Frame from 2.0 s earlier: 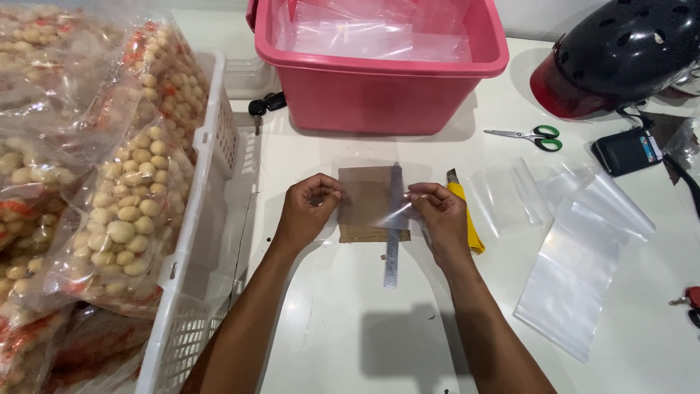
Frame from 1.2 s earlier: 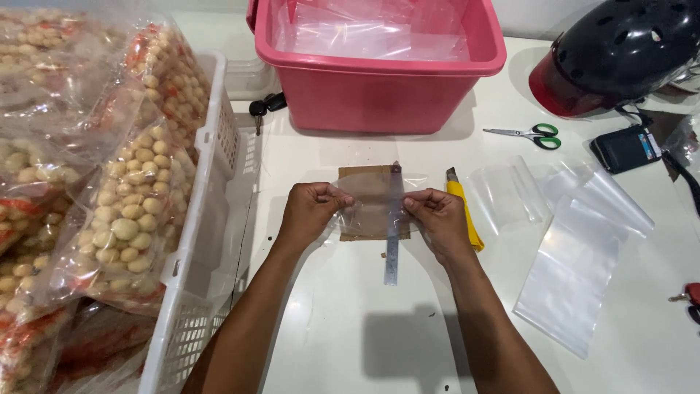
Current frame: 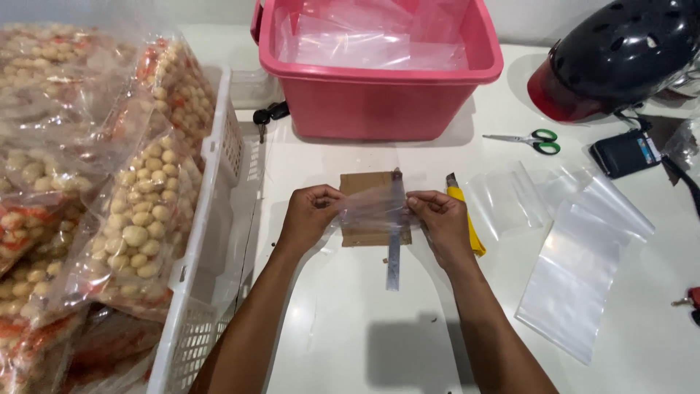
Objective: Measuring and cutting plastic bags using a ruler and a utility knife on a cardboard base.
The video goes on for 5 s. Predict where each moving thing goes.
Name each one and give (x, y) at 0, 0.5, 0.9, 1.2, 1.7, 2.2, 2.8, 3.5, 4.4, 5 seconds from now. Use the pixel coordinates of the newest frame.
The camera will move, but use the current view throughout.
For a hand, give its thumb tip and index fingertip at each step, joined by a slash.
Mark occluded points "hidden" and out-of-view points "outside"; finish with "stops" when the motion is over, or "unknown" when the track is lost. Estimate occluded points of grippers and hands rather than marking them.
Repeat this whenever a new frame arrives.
small clear plastic bag: (375, 208) (369, 202) (363, 203) (360, 209) (372, 206) (374, 203) (370, 195) (377, 203) (372, 204) (384, 217)
left hand: (346, 206)/(350, 199) (325, 182)/(342, 181) (324, 186)/(323, 183) (318, 180)/(305, 194) (330, 192)/(326, 199) (338, 207)/(323, 169) (347, 199)/(340, 185) (357, 211)/(354, 192) (338, 181)/(341, 176) (385, 209)/(387, 208)
right hand: (407, 202)/(406, 197) (408, 203)/(407, 200) (399, 212)/(395, 211) (406, 214)/(392, 219) (407, 209)/(403, 204) (390, 232)/(407, 179) (435, 193)/(425, 181) (401, 207)/(411, 188) (403, 205)/(413, 192) (384, 212)/(385, 201)

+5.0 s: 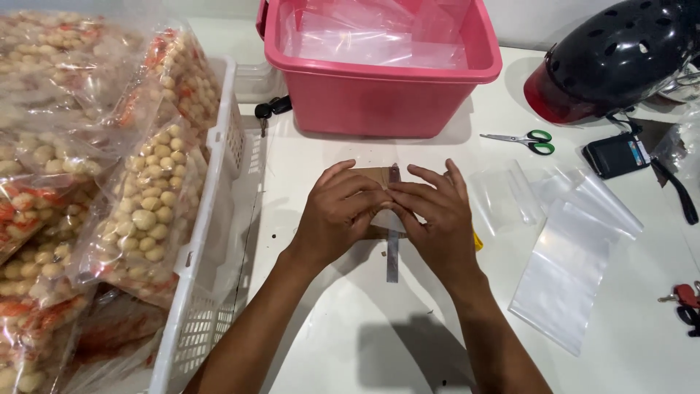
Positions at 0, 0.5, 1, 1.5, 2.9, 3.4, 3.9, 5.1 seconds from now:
small clear plastic bag: (385, 208) (376, 192) (368, 193) (392, 187) (375, 146) (383, 170) (383, 190) (378, 199)
left hand: (387, 200)/(389, 199) (333, 159)/(341, 164) (325, 155)/(329, 157) (364, 179)/(361, 171) (331, 164)/(333, 166) (349, 169)/(351, 166) (345, 159)/(352, 157) (341, 158)/(349, 155)
right hand: (385, 204)/(386, 192) (416, 186)/(419, 178) (396, 210)/(403, 177) (425, 192)/(439, 158) (373, 215)/(374, 173) (422, 179)/(440, 142) (408, 183)/(409, 179) (406, 208)/(409, 183)

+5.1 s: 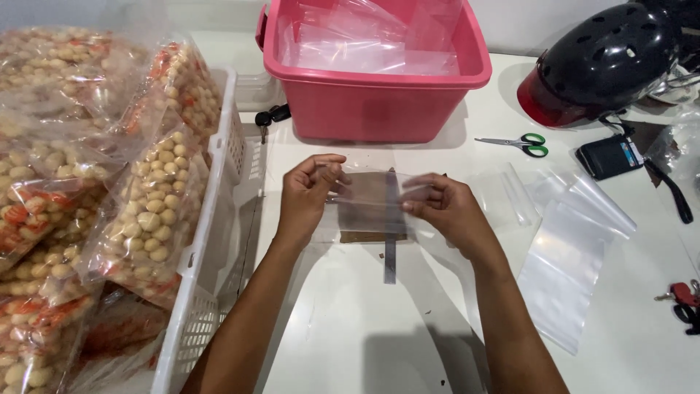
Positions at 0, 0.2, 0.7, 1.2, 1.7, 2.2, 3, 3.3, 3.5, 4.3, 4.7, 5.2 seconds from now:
small clear plastic bag: (375, 202) (383, 200) (401, 107) (352, 40) stops
steel ruler: (390, 227) (390, 227) (390, 227) (390, 227) (389, 223) (385, 293) stops
yellow utility knife: (451, 215) (451, 215) (451, 215) (451, 215) (451, 215) (451, 215) (451, 215) (451, 215) (451, 215) (422, 180) (420, 164) (420, 164)
long clear plastic strip: (564, 243) (564, 243) (564, 243) (564, 243) (564, 243) (564, 243) (564, 243) (564, 243) (566, 245) (548, 244) (548, 233) (545, 233)
left hand: (338, 163)/(346, 160) (322, 172)/(331, 161) (314, 168)/(329, 175) (322, 170)/(329, 181) (352, 210)/(357, 200) (352, 216)/(358, 203) (363, 215)/(359, 181) (361, 216)/(359, 184) (361, 215)/(359, 183) (361, 215)/(357, 181) (363, 215)/(338, 174) (363, 214)/(338, 172)
right hand: (402, 210)/(405, 186) (414, 195)/(415, 187) (453, 75)/(453, 95) (402, 38)/outside (372, 286)/(374, 245) (376, 331)/(384, 273) (422, 226)/(426, 206) (432, 228)/(440, 218) (440, 221)/(441, 220) (380, 185)/(380, 177) (394, 184)/(388, 167) (394, 186)/(388, 168)

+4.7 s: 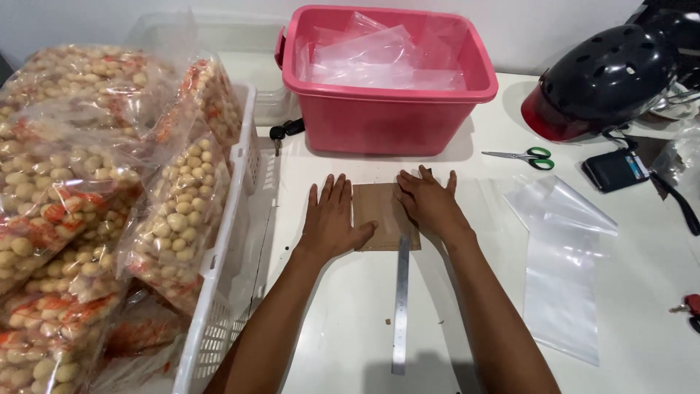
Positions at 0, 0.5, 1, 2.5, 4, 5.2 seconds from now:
yellow utility knife: (430, 175) (430, 175) (433, 211) (423, 214) stops
long clear plastic strip: (560, 241) (558, 241) (557, 241) (546, 237) (577, 251) (585, 220)
left hand: (374, 224)/(350, 185) (375, 224)/(350, 183) (374, 224)/(368, 191) (374, 225)/(366, 194) (376, 228)/(371, 196) (379, 230)/(376, 199)
right hand: (404, 196)/(398, 179) (404, 197)/(398, 180) (400, 218)/(398, 191) (507, 207)/(525, 199) (568, 357)/(603, 311) unknown

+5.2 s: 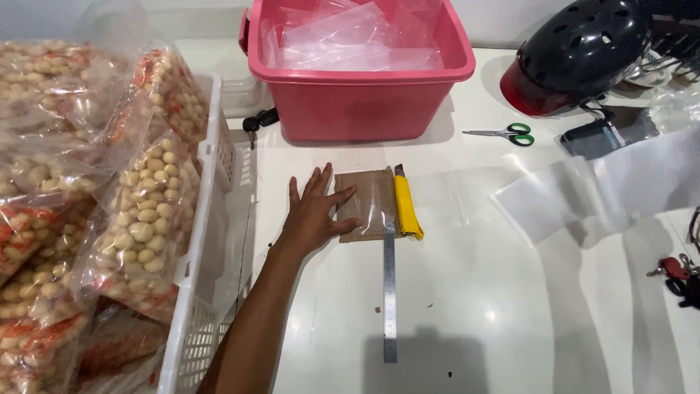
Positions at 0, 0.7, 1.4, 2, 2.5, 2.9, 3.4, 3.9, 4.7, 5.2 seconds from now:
steel ruler: (389, 290) (389, 290) (389, 290) (389, 290) (389, 290) (389, 290) (389, 290) (389, 290) (387, 290) (378, 332)
yellow utility knife: (406, 204) (406, 204) (406, 204) (401, 197) (417, 183) stops
long clear plastic strip: (563, 199) (559, 213) (556, 215) (550, 214) (549, 216) (552, 214) (549, 217) stops
left hand: (361, 222)/(355, 190) (360, 227)/(354, 190) (349, 216)/(340, 191) (356, 229)/(360, 224) (363, 225)/(362, 209) (362, 226)/(364, 206) (360, 219)/(357, 205) stops

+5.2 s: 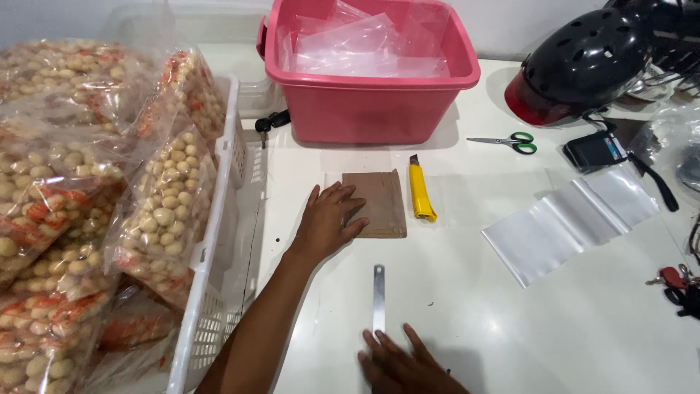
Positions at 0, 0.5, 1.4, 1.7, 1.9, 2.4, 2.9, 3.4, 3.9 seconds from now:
steel ruler: (378, 326) (395, 350) (383, 212) (383, 207) (382, 211) stops
yellow utility knife: (420, 190) (420, 190) (420, 190) (420, 190) (420, 190) (418, 184) (433, 180) (431, 176) (408, 195)
left hand: (365, 221)/(362, 202) (365, 219)/(364, 200) (363, 217)/(358, 198) (376, 201)/(387, 184) (377, 209)/(384, 193) (386, 223)/(384, 192) (389, 224)/(385, 189) (392, 230)/(387, 187) (392, 233)/(385, 184)
right hand: (376, 382)/(362, 357) (435, 393)/(426, 343) (375, 258)/(374, 220) (376, 256)/(375, 218) (372, 259)/(375, 221) (407, 207)/(419, 188) (438, 191)/(424, 177) (425, 192)/(422, 165) (412, 204)/(408, 182)

